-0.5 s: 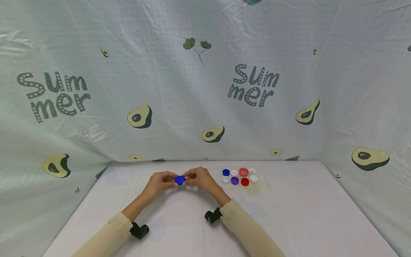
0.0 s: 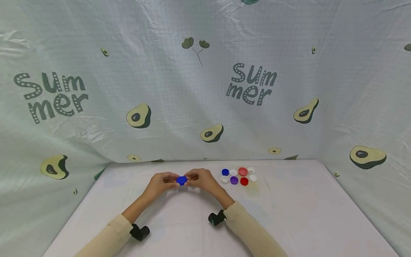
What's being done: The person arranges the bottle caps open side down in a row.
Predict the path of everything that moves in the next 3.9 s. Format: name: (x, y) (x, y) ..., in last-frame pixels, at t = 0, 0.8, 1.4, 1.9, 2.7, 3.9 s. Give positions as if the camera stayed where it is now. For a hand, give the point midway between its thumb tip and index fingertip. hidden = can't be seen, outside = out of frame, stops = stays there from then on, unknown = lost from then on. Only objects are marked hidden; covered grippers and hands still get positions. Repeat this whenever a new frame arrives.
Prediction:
blue bottle cap: (182, 181) (184, 177) (191, 174) (196, 173) (207, 175) (224, 184)
left hand: (177, 181) (178, 178) (185, 175) (190, 174) (202, 176) (219, 183)
right hand: (182, 180) (185, 178) (191, 174) (195, 174) (206, 176) (224, 184)

